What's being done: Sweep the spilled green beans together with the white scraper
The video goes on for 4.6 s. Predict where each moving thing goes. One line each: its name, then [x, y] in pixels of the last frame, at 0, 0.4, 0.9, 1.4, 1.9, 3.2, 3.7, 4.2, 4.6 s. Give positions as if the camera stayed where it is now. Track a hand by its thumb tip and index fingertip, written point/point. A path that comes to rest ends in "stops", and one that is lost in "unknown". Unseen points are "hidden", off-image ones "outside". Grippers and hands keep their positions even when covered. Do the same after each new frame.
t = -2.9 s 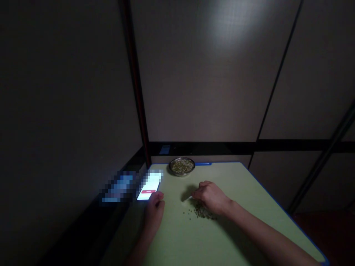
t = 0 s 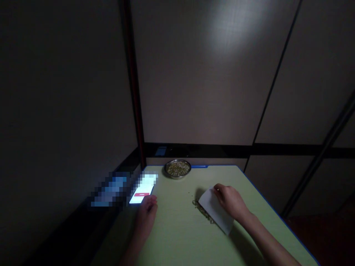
white plastic scraper: [216, 211] [212, 209] [208, 208] [206, 207] [203, 208] [227, 218] [213, 212] [211, 210] [218, 213]
spilled green beans: [203, 211] [203, 213] [202, 214] [203, 216] [199, 218] [200, 210] [198, 212] [198, 217] [198, 213]
right hand: [215, 190]/[215, 192] [209, 191]/[210, 194] [206, 191]/[207, 194] [202, 191]/[205, 194] [198, 196]/[200, 198] [221, 204]/[224, 208] [209, 199]/[213, 202] [206, 197]/[209, 200] [213, 200]/[215, 203]

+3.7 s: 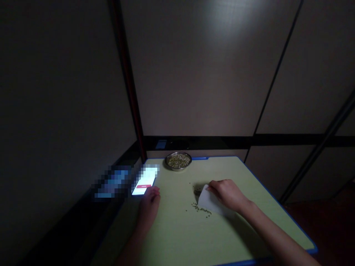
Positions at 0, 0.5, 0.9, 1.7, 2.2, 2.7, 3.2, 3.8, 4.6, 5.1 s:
white plastic scraper: [214, 201] [211, 199] [219, 202] [218, 202] [229, 210] [232, 212] [231, 214] [230, 211] [229, 214] [220, 201]
right hand: [210, 189]/[213, 192] [207, 187]/[210, 190] [214, 190]/[216, 193] [213, 189]/[216, 193] [224, 195]/[226, 199] [226, 197]/[228, 201] [225, 197]/[227, 201] [225, 193]/[226, 195] [225, 197]/[227, 201] [215, 185]/[217, 189]

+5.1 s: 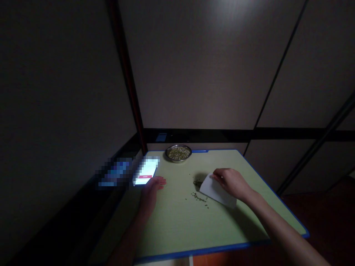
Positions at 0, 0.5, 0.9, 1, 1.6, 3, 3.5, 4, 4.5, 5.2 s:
white plastic scraper: [218, 191] [195, 182] [190, 181] [189, 183] [189, 189] [198, 210] [206, 216] [233, 205] [226, 208] [221, 217]
spilled green beans: [199, 191] [199, 191] [199, 191] [198, 196] [198, 199] [210, 224] [212, 228] [206, 200] [206, 200] [203, 196]
right hand: [214, 176]/[216, 180] [191, 173]/[190, 174] [185, 173]/[184, 175] [185, 174]/[183, 176] [183, 180]/[184, 183] [190, 196]/[193, 201] [198, 202]/[201, 209] [229, 188]/[228, 193] [225, 192]/[222, 193] [224, 200]/[221, 203]

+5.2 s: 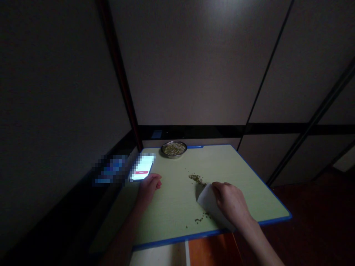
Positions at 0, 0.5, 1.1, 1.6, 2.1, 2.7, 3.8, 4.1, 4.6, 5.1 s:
white plastic scraper: [215, 205] [211, 202] [191, 207] [195, 215] [201, 215] [204, 215] [225, 188] [231, 195] [211, 199] [194, 192]
spilled green beans: [197, 187] [196, 183] [196, 183] [197, 181] [197, 181] [197, 181] [199, 182] [199, 182] [198, 180] [202, 214]
right hand: [217, 190]/[214, 193] [212, 186]/[211, 190] [186, 199]/[187, 202] [189, 204]/[190, 208] [194, 200]/[199, 207] [197, 199]/[203, 206] [222, 173]/[220, 177] [229, 178]/[229, 182] [211, 180]/[211, 183] [196, 174]/[197, 177]

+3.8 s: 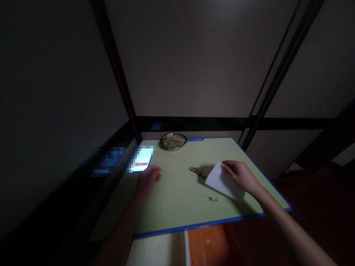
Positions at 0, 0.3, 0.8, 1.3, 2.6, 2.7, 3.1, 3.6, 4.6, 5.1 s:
white plastic scraper: [225, 182] [231, 188] [210, 192] [193, 184] [202, 178] [204, 178] [210, 188] [208, 198] [188, 201] [176, 188]
spilled green beans: [199, 174] [199, 174] [197, 173] [201, 206] [201, 206] [201, 206] [201, 206] [202, 207] [199, 174] [199, 175]
left hand: [160, 170]/[160, 172] [160, 169]/[160, 171] [159, 169]/[160, 172] [159, 169]/[160, 171] [205, 168]/[206, 164] [207, 169]/[205, 170] [213, 177]/[209, 178] [214, 187]/[210, 187] [194, 188]/[192, 189] [175, 177]/[173, 180]
right hand: [222, 167]/[219, 170] [229, 172]/[228, 175] [210, 173]/[211, 176] [196, 167]/[197, 170] [209, 180]/[208, 186] [214, 180]/[211, 184] [251, 181]/[247, 178] [245, 184]/[242, 181] stops

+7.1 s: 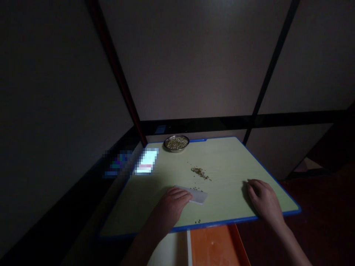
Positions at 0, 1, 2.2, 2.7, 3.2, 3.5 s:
white plastic scraper: [192, 195] [176, 191] [178, 192] [187, 197] [186, 189] [197, 192]
left hand: [190, 200]/[195, 202] [170, 178]/[170, 182] [172, 178]/[173, 183] [182, 183]/[183, 185] [182, 176]/[182, 177] [194, 179]/[193, 178]

